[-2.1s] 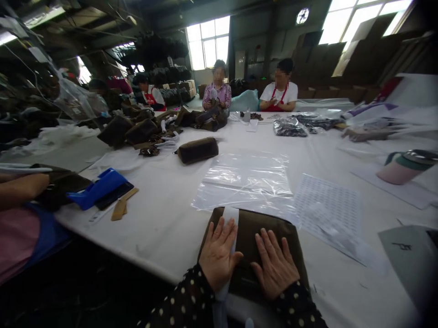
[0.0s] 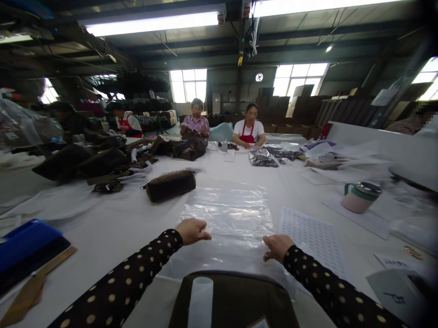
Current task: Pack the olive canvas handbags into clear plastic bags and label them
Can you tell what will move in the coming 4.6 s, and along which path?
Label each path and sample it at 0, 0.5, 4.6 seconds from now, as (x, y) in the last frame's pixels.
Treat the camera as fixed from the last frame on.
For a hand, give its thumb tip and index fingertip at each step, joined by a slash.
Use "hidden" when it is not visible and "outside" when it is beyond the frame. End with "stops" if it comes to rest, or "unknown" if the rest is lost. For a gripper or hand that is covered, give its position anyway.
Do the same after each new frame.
olive canvas handbag: (234, 302) (234, 302) outside
clear plastic bag: (229, 232) (231, 230) (265, 308)
left hand: (208, 239)/(200, 234) (193, 200)/(184, 206) (62, 234)/(97, 221)
right hand: (265, 253)/(268, 246) (274, 216)/(286, 218) unknown

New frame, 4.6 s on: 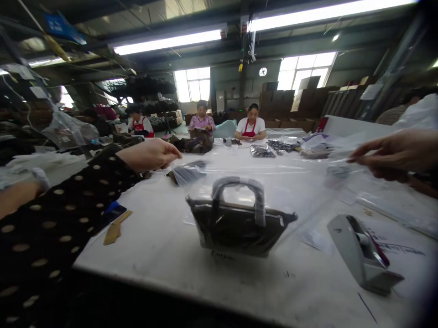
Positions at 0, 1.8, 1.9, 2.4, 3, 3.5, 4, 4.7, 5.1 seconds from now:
olive canvas handbag: (240, 228) (232, 225) (232, 228) (234, 223) (227, 219) stops
clear plastic bag: (246, 208) (232, 251) (233, 258) (231, 252) (217, 234) stops
small sticker sheet: hidden (298, 226) (298, 226) (298, 226) (286, 221) (291, 218) (290, 220) (292, 218) (296, 224)
small white label sticker: hidden hidden hidden hidden hidden hidden hidden (284, 202) (284, 211)
left hand: (179, 163)/(181, 165) (205, 236)/(203, 245) (205, 245)/(205, 253) (235, 223)/(244, 225) (291, 214)/(286, 216) (298, 221)/(298, 216) (294, 218)/(295, 214) (285, 206)/(284, 197) (278, 212)/(284, 205)

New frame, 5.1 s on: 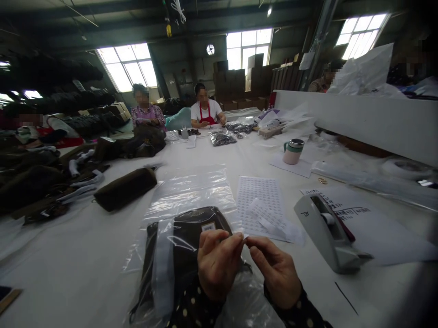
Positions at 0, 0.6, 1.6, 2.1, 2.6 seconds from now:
olive canvas handbag: (179, 260) (179, 260) (179, 260) (185, 265) (192, 253)
clear plastic bag: (179, 278) (179, 278) (179, 278) (204, 268) (207, 254)
small white label sticker: (245, 240) (232, 264) (166, 241) (144, 238) (148, 235)
left hand: (237, 242)/(241, 236) (227, 274)/(227, 262) (111, 307)/(118, 288) (121, 270)/(131, 253) (131, 256)/(147, 245)
right hand: (252, 249)/(245, 241) (243, 274)/(234, 262) (163, 242)/(171, 241) (141, 235)/(150, 240) (147, 230)/(156, 238)

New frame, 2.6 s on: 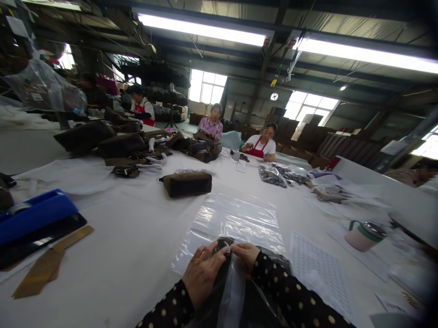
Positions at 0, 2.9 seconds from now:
olive canvas handbag: (245, 292) (266, 307)
clear plastic bag: (243, 299) (256, 265)
left hand: (214, 264)/(227, 260) (211, 180)/(214, 189)
right hand: (228, 242)/(228, 254) (409, 223)/(400, 234)

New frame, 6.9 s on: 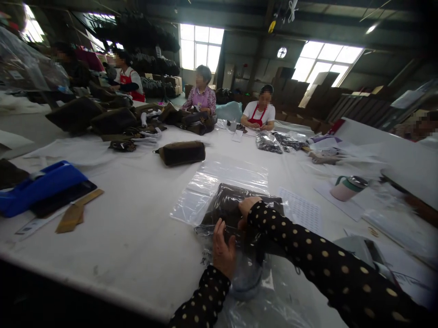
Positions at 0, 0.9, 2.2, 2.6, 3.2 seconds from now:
olive canvas handbag: (240, 223) (251, 223) (249, 241) (243, 231) (243, 234)
clear plastic bag: (243, 246) (248, 235) (245, 249) (239, 241) (239, 243)
left hand: (233, 238)/(225, 224) (227, 286)/(232, 290) (231, 272)/(231, 250) (232, 269)/(232, 247) (233, 268)/(233, 247)

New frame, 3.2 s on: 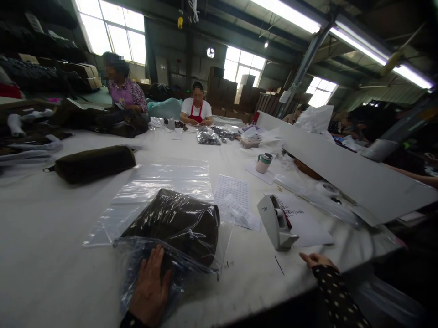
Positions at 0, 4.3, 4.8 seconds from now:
olive canvas handbag: (94, 164) hidden (84, 161)

